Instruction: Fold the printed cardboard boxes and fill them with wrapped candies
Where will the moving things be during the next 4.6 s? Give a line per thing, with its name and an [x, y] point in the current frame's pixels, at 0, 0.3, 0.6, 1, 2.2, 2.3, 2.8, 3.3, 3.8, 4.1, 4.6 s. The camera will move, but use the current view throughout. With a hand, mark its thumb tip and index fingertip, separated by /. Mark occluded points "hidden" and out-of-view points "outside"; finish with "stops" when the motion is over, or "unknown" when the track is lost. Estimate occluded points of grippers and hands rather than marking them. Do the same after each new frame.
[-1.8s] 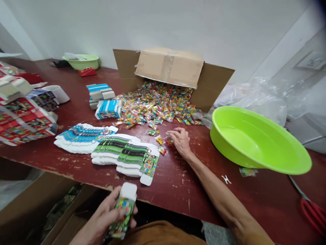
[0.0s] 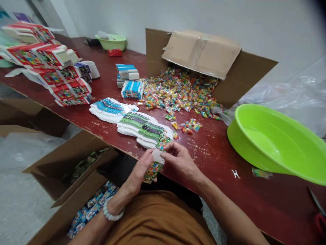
green printed cardboard box: [153, 169] [151, 171] [146, 175] [143, 174] hidden hidden hidden hidden hidden hidden hidden
green printed cardboard box: [164, 140] [164, 140] [164, 140] [164, 140] [165, 146] [166, 146] [161, 161] [163, 154] [156, 150] [163, 153] [158, 170]
green printed cardboard box: hidden hidden hidden hidden hidden hidden hidden [148, 187] [182, 158] [188, 150] [188, 150]
left hand: [157, 156]/[160, 151] [154, 155]/[156, 150] [148, 152]/[159, 151] [145, 151]/[156, 150] [164, 151]/[163, 139] [165, 151]/[164, 139] [165, 152]/[158, 158] [166, 157]/[164, 164] [155, 142]/[161, 155] [164, 153]/[164, 169] [167, 182]/[166, 180]
right hand: [160, 155]/[161, 153] [157, 159]/[156, 159] [155, 163]/[154, 164] [146, 162]/[149, 165] [162, 147]/[167, 138] [164, 146]/[168, 139] [169, 154]/[170, 153] [160, 170]/[160, 171] [185, 147]/[181, 146] [165, 154]/[167, 150] [165, 171]/[161, 163]

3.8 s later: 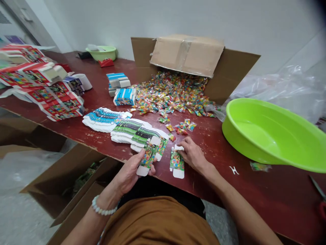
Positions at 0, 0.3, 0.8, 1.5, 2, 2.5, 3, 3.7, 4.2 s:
green printed cardboard box: [148, 156] [155, 159] [152, 177] [155, 162] [153, 175] [149, 179] [148, 179] [152, 187] [131, 184]
green printed cardboard box: [177, 161] [178, 153] stops
wrapped candy: [172, 137] [172, 137] [172, 137] [172, 137] [172, 137] [172, 137] [172, 137] [172, 138] [168, 147]
left hand: [147, 148]/[155, 161] [155, 159]/[159, 175] [161, 188]/[161, 186] [162, 167]/[158, 159] [155, 168]/[150, 158] [151, 163]/[146, 159] [144, 156]/[153, 152] [152, 174]/[152, 172] [138, 185]/[140, 179]
right hand: [180, 149]/[177, 149] [158, 159]/[160, 155] [159, 177]/[154, 169] [159, 157]/[158, 159] [156, 159]/[157, 159] [152, 162]/[155, 162] [150, 162]/[153, 163] [171, 139]/[171, 138] [169, 146]/[168, 145]

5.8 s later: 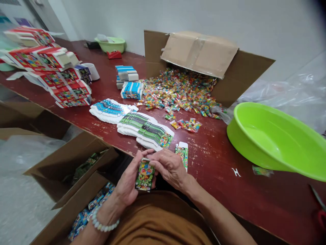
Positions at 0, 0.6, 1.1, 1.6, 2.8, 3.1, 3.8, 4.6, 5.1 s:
green printed cardboard box: [182, 155] [182, 155] [179, 159] [153, 165] [149, 172] [151, 161] [152, 173] [150, 173] [143, 185]
left hand: [146, 151]/[154, 149] [147, 155]/[153, 150] [87, 142]/[82, 137] [165, 165]/[167, 160] [167, 187]/[162, 183] [158, 166]/[156, 161] [154, 160]/[151, 156] [148, 155]/[158, 163] [144, 179]/[142, 179]
right hand: [150, 162]/[147, 165] [146, 166]/[145, 167] [175, 178]/[174, 166] [164, 182]/[161, 173] [154, 176]/[156, 170] [157, 158]/[159, 164] [155, 159]/[157, 154] [154, 158]/[154, 162] [197, 123]/[197, 119]

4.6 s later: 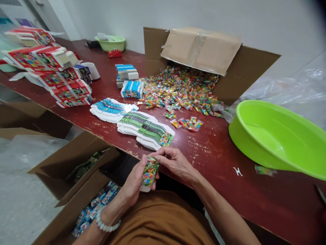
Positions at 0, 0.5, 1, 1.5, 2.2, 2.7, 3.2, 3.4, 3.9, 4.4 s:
green printed cardboard box: [149, 174] [142, 185] [136, 171] [147, 173] [147, 174] [144, 176] [67, 163] hidden hidden hidden
green printed cardboard box: [166, 140] [166, 140] [166, 140] [166, 140] [166, 140] [166, 140] [166, 140] [165, 141] [166, 141] [160, 157]
left hand: [147, 155]/[158, 163] [144, 179]/[142, 178] [144, 173]/[144, 164] [154, 164]/[155, 157] [144, 150]/[157, 151] [151, 156]/[154, 151] [122, 144]/[119, 131] [158, 147]/[159, 137] [161, 145]/[160, 147] [165, 163]/[164, 163]
right hand: [153, 158]/[153, 162] [198, 122]/[198, 118] [200, 122]/[200, 124] [156, 159]/[156, 165] [150, 161]/[150, 163] [146, 169]/[145, 167] [166, 142]/[171, 132] [163, 144]/[169, 134] [171, 141]/[174, 140] [169, 155]/[171, 156]

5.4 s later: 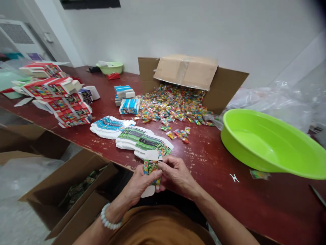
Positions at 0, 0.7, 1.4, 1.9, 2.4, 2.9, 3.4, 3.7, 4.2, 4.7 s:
green printed cardboard box: [151, 173] [154, 176] [151, 179] [151, 179] [151, 176] [138, 205] [152, 184] [153, 180] [151, 183] [149, 182]
wrapped candy: [185, 140] [185, 140] [185, 140] [185, 140] [185, 140] [186, 142] [159, 167] [160, 171] hidden hidden
left hand: [164, 170]/[163, 172] [154, 165]/[152, 163] [149, 159]/[158, 161] [150, 158]/[160, 161] unknown
right hand: [159, 163]/[161, 165] [156, 161]/[157, 162] [154, 164]/[154, 165] [154, 166]/[153, 169] [156, 165]/[154, 166] [186, 142]/[187, 143] [162, 168]/[159, 171] [160, 166]/[162, 157] [154, 172]/[155, 167] [153, 168]/[154, 172]

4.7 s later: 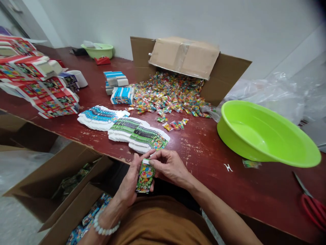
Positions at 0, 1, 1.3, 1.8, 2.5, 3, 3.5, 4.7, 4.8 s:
green printed cardboard box: [159, 142] [159, 145] [158, 148] [151, 164] [155, 172] [149, 165] [151, 167] [148, 172] [150, 176]
left hand: [141, 152]/[155, 151] [86, 153]/[82, 144] [142, 154]/[139, 142] [163, 176]/[157, 180] [167, 177]/[162, 184] [163, 164]/[159, 170] [153, 164]/[144, 152] [148, 155]/[157, 158] [150, 156]/[157, 154]
right hand: [149, 162]/[150, 165] [161, 146]/[168, 138] [169, 141]/[172, 142] [153, 165]/[154, 160] [158, 184]/[156, 166] [156, 159]/[155, 160] [155, 155]/[156, 150] [152, 157]/[153, 159] [154, 163]/[154, 166]

